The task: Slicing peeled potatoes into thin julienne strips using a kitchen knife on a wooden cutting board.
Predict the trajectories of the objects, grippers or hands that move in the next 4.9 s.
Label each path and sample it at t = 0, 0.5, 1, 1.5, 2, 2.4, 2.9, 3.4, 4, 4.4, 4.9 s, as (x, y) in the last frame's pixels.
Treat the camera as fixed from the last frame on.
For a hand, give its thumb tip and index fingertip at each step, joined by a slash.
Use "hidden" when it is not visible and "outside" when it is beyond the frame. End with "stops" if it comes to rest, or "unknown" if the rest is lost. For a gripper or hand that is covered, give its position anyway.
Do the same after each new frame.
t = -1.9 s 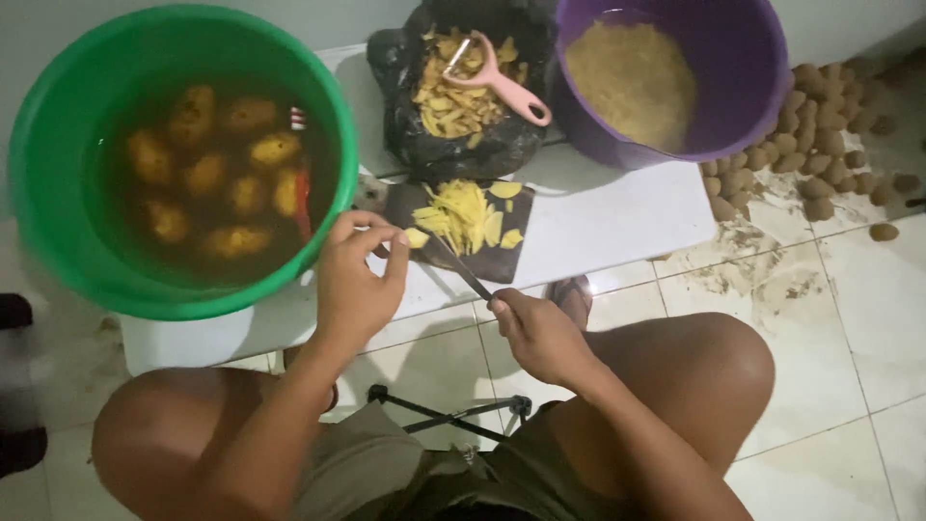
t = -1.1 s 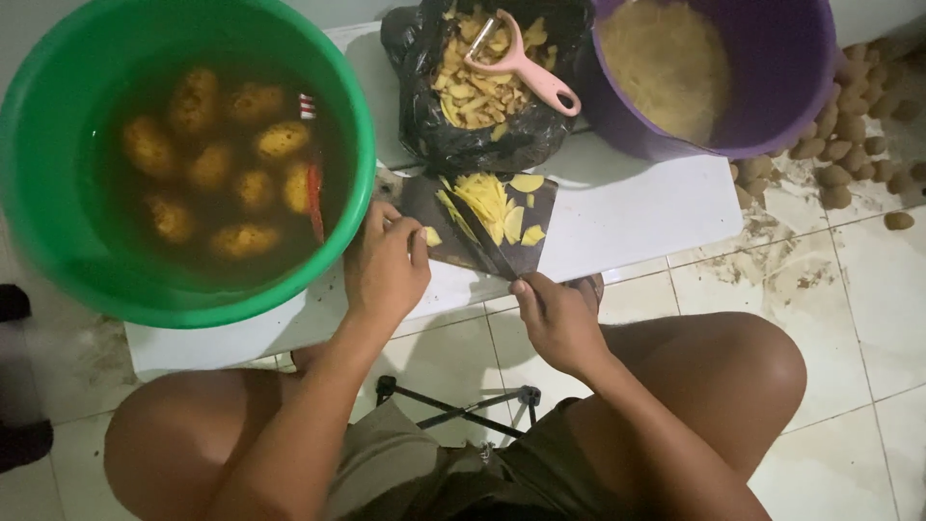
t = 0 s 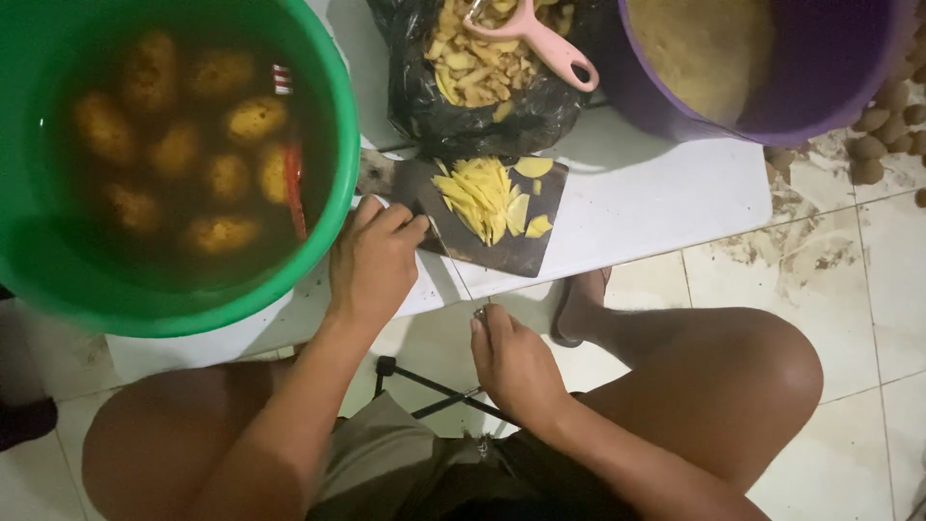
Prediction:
kitchen knife: (462, 279) (461, 278) (472, 279) (461, 280) (487, 277) (464, 283) (469, 287) (462, 283) (467, 287) (463, 287) (461, 282)
right hand: (479, 327)/(488, 328) (475, 323)/(486, 321) (489, 330)/(496, 328) (480, 329)/(489, 327) (503, 329)/(510, 329) (484, 332)/(491, 329) (489, 338)/(495, 336) (485, 335)/(489, 334) (486, 337)/(494, 332) (483, 334)/(489, 332) (481, 330)/(488, 331)

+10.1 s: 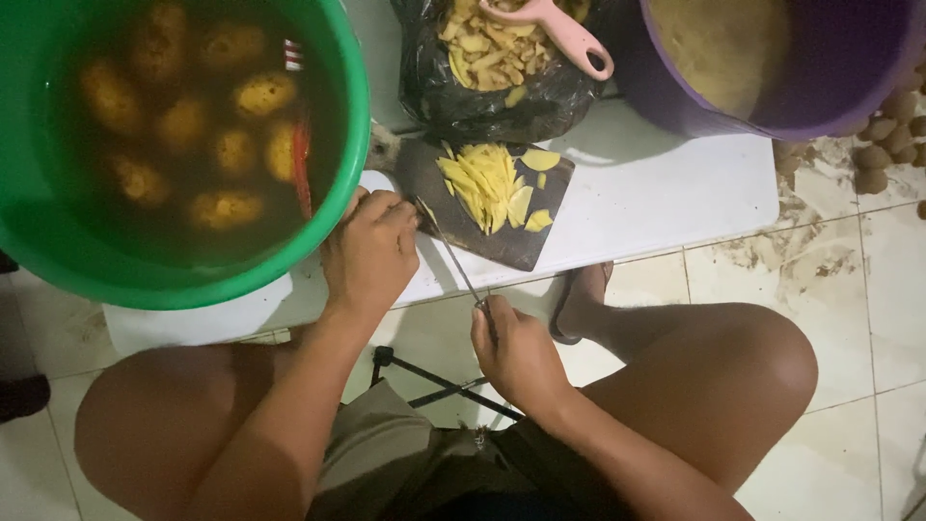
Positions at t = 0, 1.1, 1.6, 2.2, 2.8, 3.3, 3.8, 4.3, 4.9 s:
kitchen knife: (460, 268) (456, 261) (488, 250) (500, 261) (522, 268) (473, 285) (527, 289) (689, 236) (713, 234)
rounded yellow potato slice: (540, 159) (540, 159) (540, 159) (540, 159) (540, 159) (540, 159) (540, 159) (540, 159) (537, 182)
pile of julienned potato strips: (482, 184) (482, 184) (482, 184) (482, 184) (487, 202) (494, 210) stops
left hand: (412, 215)/(414, 222) (410, 234)/(413, 213) (430, 250)/(420, 203) (446, 275)/(444, 222) (430, 248)/(418, 181) (411, 256)/(415, 195) (438, 242)/(426, 184) (521, 211)/(525, 199) (535, 181)/(542, 177)
right hand: (481, 314)/(485, 317) (479, 307)/(486, 303) (511, 313)/(522, 283) (525, 320)/(530, 293) (536, 326)/(544, 299) (512, 320)/(501, 303) (553, 316)/(545, 298) (712, 315)/(678, 293) (734, 317)/(695, 289)

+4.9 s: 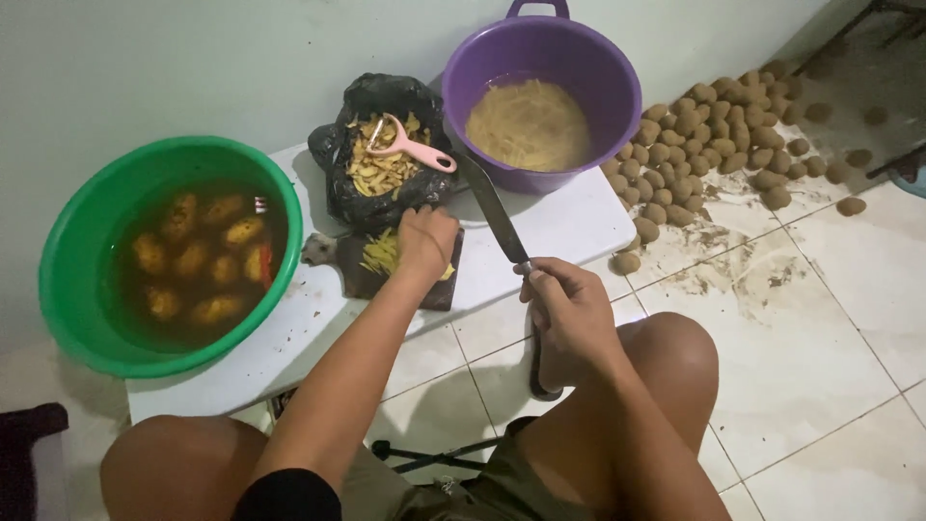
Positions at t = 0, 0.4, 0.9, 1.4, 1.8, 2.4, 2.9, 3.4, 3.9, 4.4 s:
kitchen knife: (502, 227) (490, 227) (473, 257) (472, 259) (476, 262) (444, 306) (418, 288) (405, 314) (391, 317) (384, 318)
rounded yellow potato slice: (420, 237) (407, 244) (384, 266) (364, 283) (364, 286) (363, 290) (360, 284) (361, 282) (354, 280) (353, 280)
left hand: (439, 243)/(445, 241) (408, 256)/(410, 249) (354, 268)/(360, 266) (364, 275)/(367, 275) (373, 296)/(378, 302) (358, 274)/(364, 275) (349, 266)/(353, 267) (348, 268)/(353, 268) (338, 266)/(347, 265) (337, 265)/(346, 266)
right hand: (536, 276)/(515, 268) (520, 274)/(504, 267) (495, 289)/(501, 273) (499, 287)/(503, 272) (507, 290)/(509, 273) (464, 310)/(462, 303) (436, 321)/(441, 312) (426, 353)/(430, 339) (408, 363)/(414, 333) (401, 360)/(407, 331)

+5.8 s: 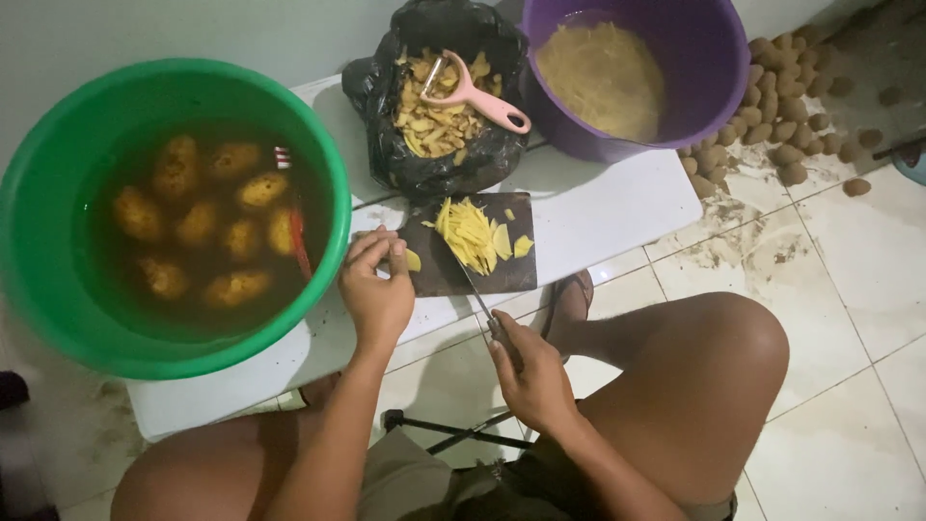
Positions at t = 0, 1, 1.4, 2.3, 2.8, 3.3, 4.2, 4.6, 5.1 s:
kitchen knife: (477, 297) (489, 286) (490, 285) (483, 292) (471, 285) (470, 284) (489, 298) (492, 279) (495, 274)
rounded yellow potato slice: (411, 260) (407, 253) (422, 250) (441, 274) (443, 276) (445, 275) (446, 279) (448, 272) (452, 272)
left hand: (395, 246)/(406, 249) (394, 238)/(402, 236) (413, 239)/(417, 233) (437, 287)/(441, 275) (437, 281)/(437, 280) (440, 272)/(437, 277) (438, 277)/(437, 280) (441, 268)/(440, 270) (491, 286)/(462, 239)
right hand: (495, 347)/(499, 311) (514, 339)/(514, 309) (513, 338)/(512, 311) (508, 341)/(507, 315) (513, 320)/(504, 294) (514, 320)/(502, 297) (527, 337)/(520, 316) (526, 317)/(517, 292) (533, 317)/(523, 291)

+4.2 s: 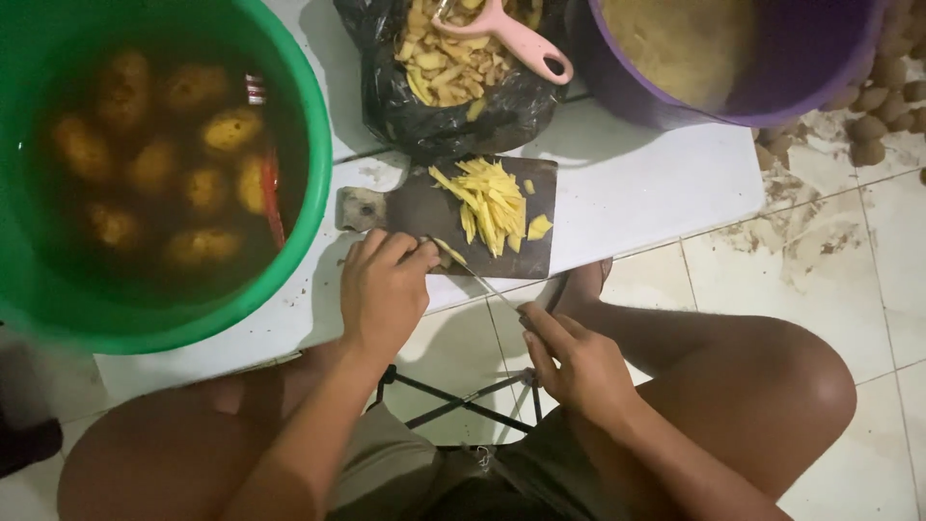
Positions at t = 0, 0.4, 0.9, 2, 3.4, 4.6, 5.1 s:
kitchen knife: (489, 287) (494, 268) (499, 261) (524, 248) (530, 246) (522, 256) (526, 253)
rounded yellow potato slice: (441, 259) (443, 258) (446, 261) (446, 261) (436, 253) (451, 239) (436, 246)
left hand: (432, 256)/(431, 260) (434, 252)/(432, 254) (491, 279)/(463, 217) (438, 226)/(450, 212) (444, 268)/(428, 247) (433, 251)/(448, 240) (427, 243)/(437, 243)
right hand: (527, 338)/(523, 311) (529, 316)/(522, 287) (538, 315)/(530, 285) (556, 307)/(548, 286) (562, 305)/(555, 283) (555, 312)/(551, 287) (559, 312)/(553, 288)

